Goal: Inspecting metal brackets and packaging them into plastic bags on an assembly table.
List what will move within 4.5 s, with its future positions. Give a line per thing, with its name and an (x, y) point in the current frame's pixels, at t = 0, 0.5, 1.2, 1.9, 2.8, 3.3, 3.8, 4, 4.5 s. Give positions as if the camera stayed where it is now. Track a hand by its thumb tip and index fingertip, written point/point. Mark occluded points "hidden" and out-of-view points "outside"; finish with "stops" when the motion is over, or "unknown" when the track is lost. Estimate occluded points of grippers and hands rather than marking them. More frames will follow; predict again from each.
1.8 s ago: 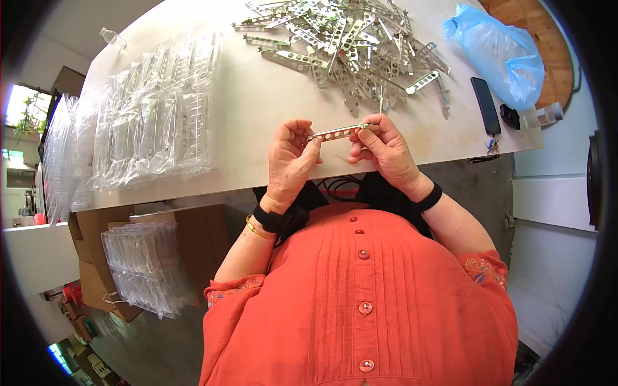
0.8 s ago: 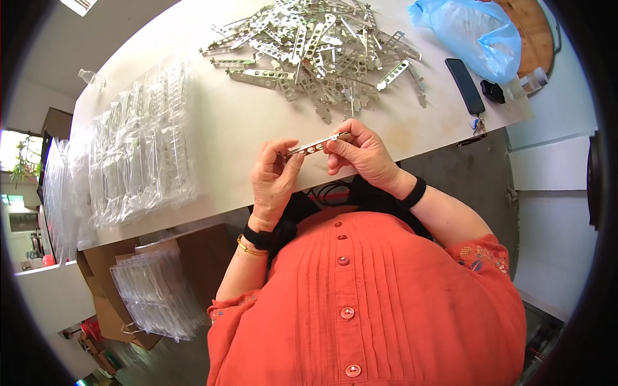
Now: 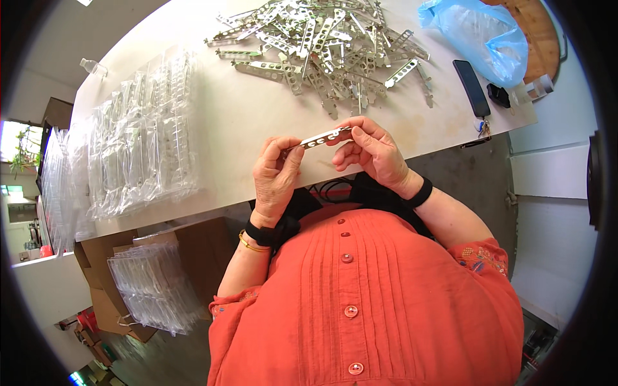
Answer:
perforated metal bracket: (321, 139) (320, 139) (319, 142) (320, 147) (344, 133) (338, 124) stops
left hand: (300, 151)/(300, 143) (300, 151)/(300, 144) (303, 151)/(302, 147) (302, 155)/(304, 154) (326, 150)/(332, 144) (325, 143)/(332, 137) stops
right hand: (359, 128)/(341, 125) (355, 130)/(340, 127) (349, 136)/(341, 130) (345, 137)/(338, 134) (368, 126)/(361, 119) (451, 48)/(452, 42) (437, 34)/(438, 31) (437, 39)/(440, 36) (445, 47)/(443, 46)

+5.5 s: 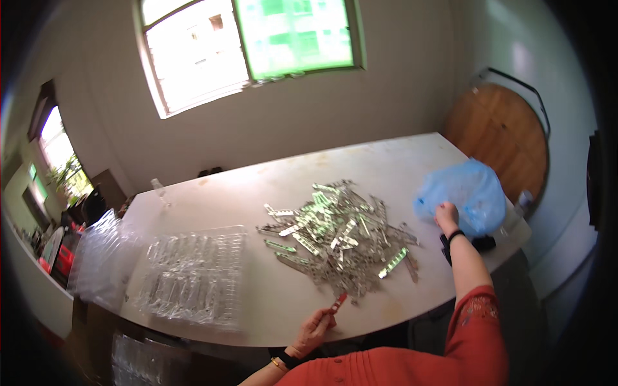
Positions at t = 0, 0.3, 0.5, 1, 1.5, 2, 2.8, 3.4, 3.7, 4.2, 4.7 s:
perforated metal bracket: (337, 304) (330, 308) (331, 307) (331, 307) (329, 306) (328, 304) (348, 316) (349, 315) (365, 329) (362, 333) (336, 323)
small clear plastic bag: hidden hidden hidden hidden (449, 190) (437, 211) (364, 287) (370, 309) (369, 334) (370, 335) (348, 328)
left hand: (326, 318)/(332, 314) (324, 320)/(330, 317) (325, 319)/(330, 316) (324, 319)/(329, 317) (324, 318)/(330, 315) (323, 315)/(329, 313) (339, 323)/(347, 318) (337, 324)/(347, 321) (348, 335)/(355, 331) (344, 340)/(352, 336) (325, 330)/(332, 329)
right hand: (433, 207)/(432, 213) (443, 198)/(445, 197) (442, 207)/(444, 199) (435, 212)/(438, 213) (447, 194)/(448, 197) (457, 203)/(455, 205) (386, 269)/(384, 270) (383, 289)/(382, 290) (360, 319)/(362, 317) (352, 324)/(354, 319) (357, 328)/(354, 321)

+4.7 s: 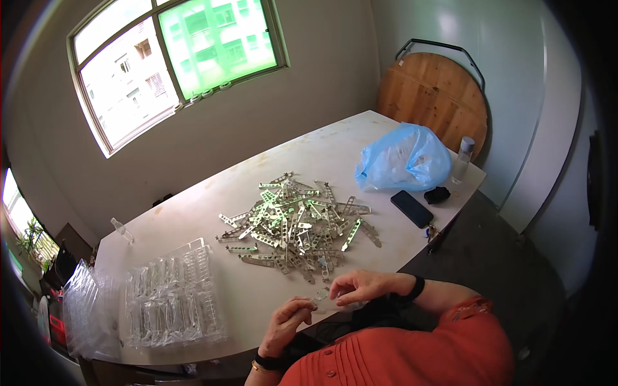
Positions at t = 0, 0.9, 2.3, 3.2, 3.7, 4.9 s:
perforated metal bracket: (315, 302) (282, 288) (293, 290) (313, 302) (327, 302) (321, 294)
small clear plastic bag: (328, 304) (319, 273) (333, 265) (338, 277) (337, 290) (337, 262)
left hand: (307, 312)/(314, 309) (279, 303)/(284, 294) (289, 303)/(296, 296) (302, 314)/(311, 313) (314, 314)/(320, 317) (319, 299)/(324, 300)
right hand: (338, 302)/(333, 296) (360, 253)/(356, 249) (374, 239)/(374, 244) (375, 243)/(373, 244) (361, 263)/(360, 264) (328, 294)/(322, 287)

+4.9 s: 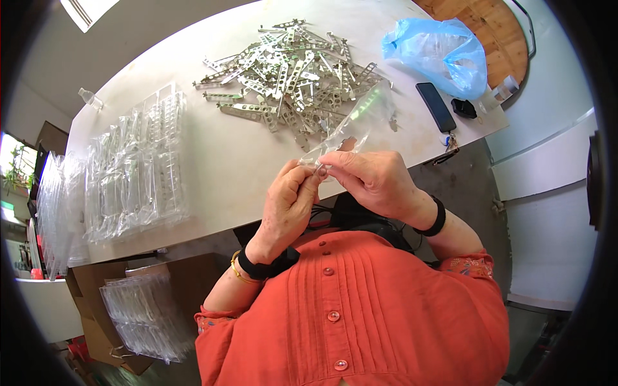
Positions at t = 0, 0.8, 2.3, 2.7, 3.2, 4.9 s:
perforated metal bracket: (322, 169) (321, 151) (335, 168) (335, 167) (332, 166) (345, 171)
small clear plastic bag: (355, 130) (334, 112) (334, 162) (334, 168) (333, 167) (342, 175)
left hand: (319, 176)/(324, 180) (312, 174)/(321, 169) (320, 185)/(324, 177) (319, 183)/(323, 178) (318, 184)/(322, 177) (307, 179)/(310, 173)
right hand: (335, 172)/(330, 160) (353, 157)/(352, 152) (329, 205)/(326, 213) (341, 186)/(337, 189) (343, 180)/(336, 186) (365, 161)/(362, 163)

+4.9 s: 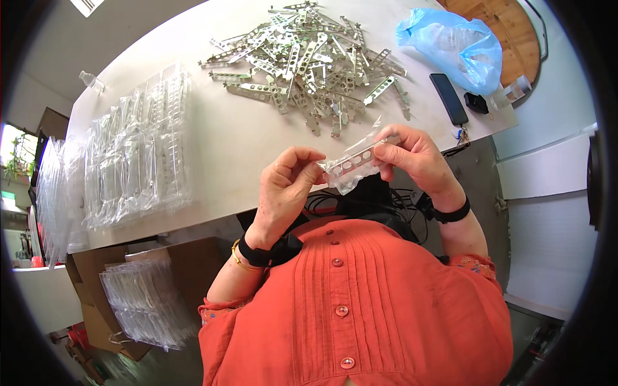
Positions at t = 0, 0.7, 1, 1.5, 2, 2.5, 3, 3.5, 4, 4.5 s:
perforated metal bracket: (359, 158) (363, 147) (365, 143) (355, 146) (352, 157) (345, 157) (338, 161) (356, 170) (346, 174) (348, 181)
small clear plastic bag: (355, 162) (359, 152) (352, 145) (350, 148) (348, 156) (345, 157) (338, 163) (358, 172) (345, 176) (347, 187)
left hand: (318, 165)/(322, 158) (321, 164)/(325, 171) (298, 152)/(305, 152) (313, 154)/(315, 163) (307, 156)/(297, 139) (328, 171)/(326, 177) (324, 173)/(326, 179) (341, 185)/(331, 181) (316, 197)/(312, 180) (330, 197)/(321, 190)
right hand: (380, 148)/(377, 151) (387, 141)/(382, 144) (387, 140)/(386, 141) (377, 145)/(378, 145) (373, 154)/(372, 154) (368, 150)/(363, 152) (366, 163)/(364, 160) (374, 162)/(374, 157) (371, 161)/(373, 157) (363, 173)/(366, 170)

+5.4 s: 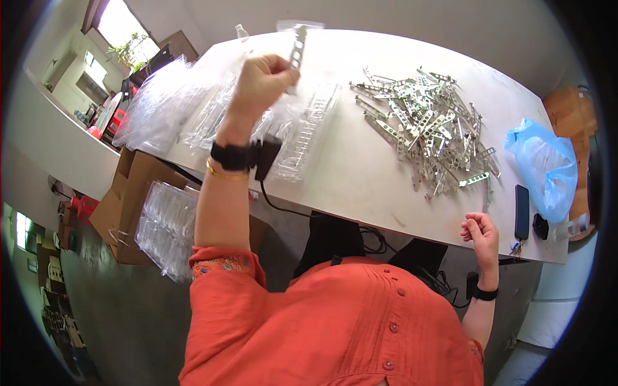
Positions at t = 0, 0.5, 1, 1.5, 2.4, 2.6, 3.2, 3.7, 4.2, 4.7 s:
perforated metal bracket: (296, 53) (301, 64) (298, 77) (309, 85) (306, 92) stops
small clear plastic bag: (297, 48) (301, 64) (298, 77) (309, 85) (306, 92) stops
left hand: (298, 74)/(297, 77) (293, 77)/(290, 77) (289, 89)/(285, 89) (296, 95)/(295, 93) (303, 66)/(295, 67) (328, 140)/(326, 138) (365, 199)/(353, 203) stops

